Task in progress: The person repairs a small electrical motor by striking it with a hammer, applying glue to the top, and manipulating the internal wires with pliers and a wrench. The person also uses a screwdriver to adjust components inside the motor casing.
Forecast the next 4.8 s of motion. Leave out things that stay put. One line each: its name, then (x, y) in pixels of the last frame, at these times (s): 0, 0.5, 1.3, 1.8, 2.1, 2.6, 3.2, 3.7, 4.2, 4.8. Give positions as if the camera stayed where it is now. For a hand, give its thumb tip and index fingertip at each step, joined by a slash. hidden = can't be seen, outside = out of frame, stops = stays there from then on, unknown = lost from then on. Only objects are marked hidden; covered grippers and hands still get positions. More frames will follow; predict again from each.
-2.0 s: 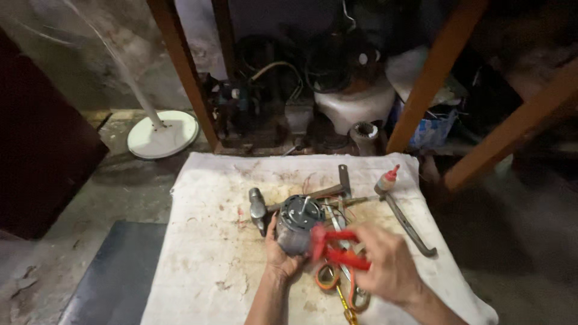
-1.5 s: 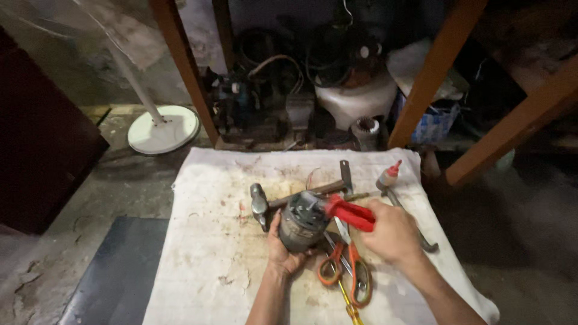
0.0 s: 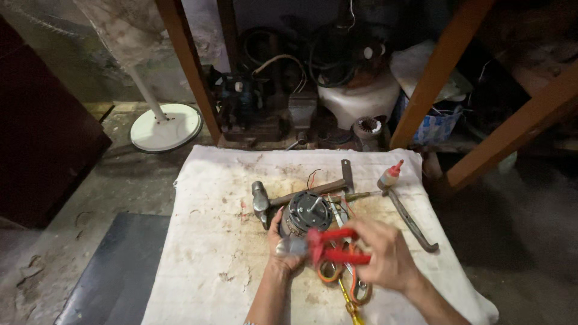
small dark grey electric motor: (305, 219) (304, 223) (299, 219) (298, 219) (297, 219) (299, 218) (297, 218) (294, 219) (299, 223) (293, 225)
red-handled pliers: (327, 246) (354, 218) (371, 259) stops
right hand: (341, 254)/(345, 226) (369, 233)/(368, 212) (312, 202)/(304, 191) (302, 196)/(300, 194) (301, 195)/(303, 193) (305, 197)/(299, 188) (296, 196)/(306, 193) (292, 197)/(304, 197) (304, 173)/(301, 194) (326, 162)/(306, 182)

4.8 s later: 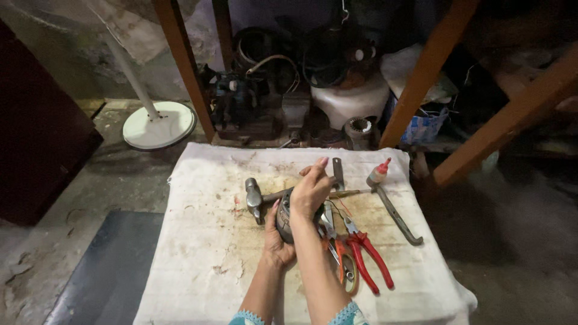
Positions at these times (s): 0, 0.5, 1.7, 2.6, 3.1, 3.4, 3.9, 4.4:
left hand: (276, 202)/(293, 197) (278, 204)/(309, 206) (277, 208)/(298, 202) (275, 210)/(291, 200) stops
right hand: (323, 159)/(303, 178) (315, 204)/(304, 192) (317, 215)/(321, 209) (304, 203)/(325, 207) (310, 212)/(322, 206) (315, 221)/(320, 208) (304, 204)/(325, 210) (329, 216)/(326, 211)

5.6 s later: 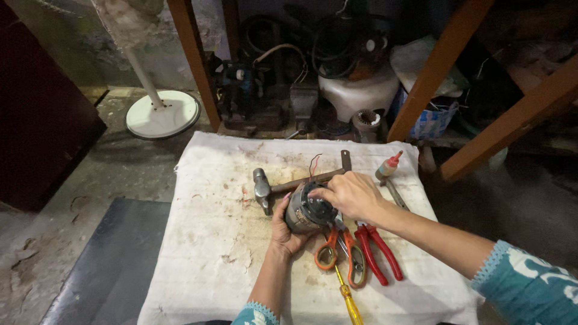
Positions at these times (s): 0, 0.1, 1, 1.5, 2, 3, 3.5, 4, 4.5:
small dark grey electric motor: (308, 209) (307, 207) (300, 201) (299, 203) (299, 196) stops
silver ring wrench: (344, 246) (344, 246) (344, 246) (344, 246) (344, 232) (345, 204) (368, 185) (360, 203) (363, 208)
left hand: (286, 197)/(299, 188) (285, 197)/(302, 187) (273, 194)/(304, 187) (270, 196)/(299, 186) (271, 193)/(304, 186) (274, 194)/(299, 187) stops
right hand: (313, 194)/(341, 197) (319, 206)/(333, 191) (319, 193)/(320, 177) (341, 208)/(346, 204) (322, 233)/(327, 225) (340, 194)/(338, 196) (343, 177)/(339, 166) (332, 187)/(333, 182) (334, 189)/(335, 190)

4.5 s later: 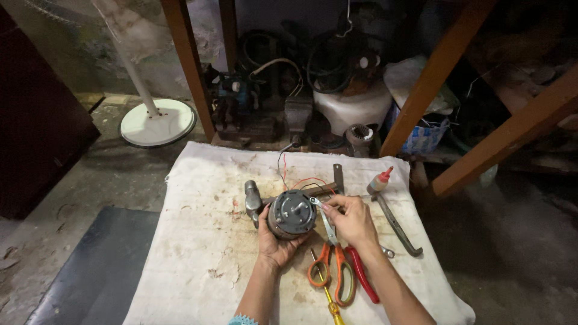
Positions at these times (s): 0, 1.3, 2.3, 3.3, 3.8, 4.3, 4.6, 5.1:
silver ring wrench: (352, 227) (352, 191) (324, 252) (334, 218) (334, 231) (327, 249) (320, 255) (326, 246)
right hand: (324, 207)/(325, 208) (332, 195)/(330, 192) (300, 228)/(305, 226) (305, 221)/(304, 214) (328, 234)/(321, 222) (320, 245)/(315, 230) (311, 246)/(309, 231) (315, 242)/(309, 229)

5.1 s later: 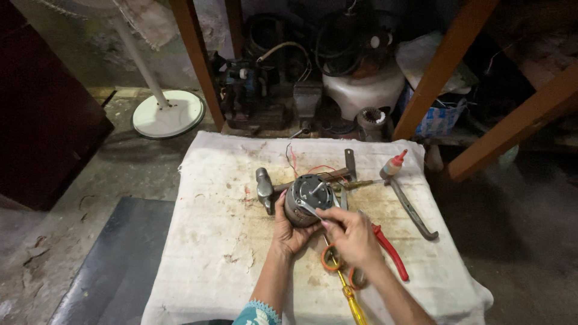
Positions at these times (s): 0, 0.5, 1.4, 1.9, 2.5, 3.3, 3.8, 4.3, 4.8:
silver ring wrench: (338, 229) (348, 194) (371, 182) (365, 183) hidden hidden hidden hidden hidden
left hand: (281, 194)/(305, 189) (287, 189)/(316, 189) (284, 192)/(310, 189) (284, 191)/(312, 190) (287, 192)/(315, 191) (289, 190)/(313, 187) (288, 194)/(313, 190) (300, 201)/(313, 193) (286, 190)/(317, 192)
right hand: (327, 225)/(321, 213) (343, 200)/(334, 198) (325, 198)/(322, 194) (327, 201)/(325, 192) (327, 199)/(329, 198) (327, 194)/(327, 193) (326, 198)/(327, 197) (344, 212)/(348, 211) (340, 196)/(341, 189)

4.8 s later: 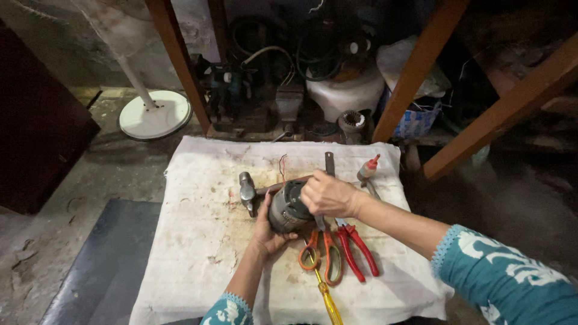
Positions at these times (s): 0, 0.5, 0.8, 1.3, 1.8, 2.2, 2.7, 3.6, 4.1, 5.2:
small dark grey electric motor: (291, 208) (284, 206) (282, 207) (277, 204) (270, 194) (284, 202) (289, 203) (291, 207) (289, 205) (274, 204)
red-handled pliers: (352, 242) (352, 242) (352, 242) (352, 242) (352, 242) (347, 233) (330, 210) (327, 228) (332, 226) (307, 212)
left hand: (265, 194)/(295, 196) (260, 199)/(272, 191) (261, 200)/(276, 192) (255, 196)/(277, 193) (247, 188)/(280, 190) (271, 206)/(285, 197) (278, 225)/(279, 187) (279, 228)/(283, 188) (277, 225)/(281, 187) (250, 195)/(271, 189)
right hand: (314, 200)/(315, 194) (294, 191)/(318, 201) (296, 201)/(311, 205) (303, 197)/(302, 192) (338, 252)/(351, 221) (350, 260)/(357, 224) (328, 234)/(327, 211) (325, 245)/(332, 237) (332, 245)/(336, 234) (317, 227)/(323, 202)

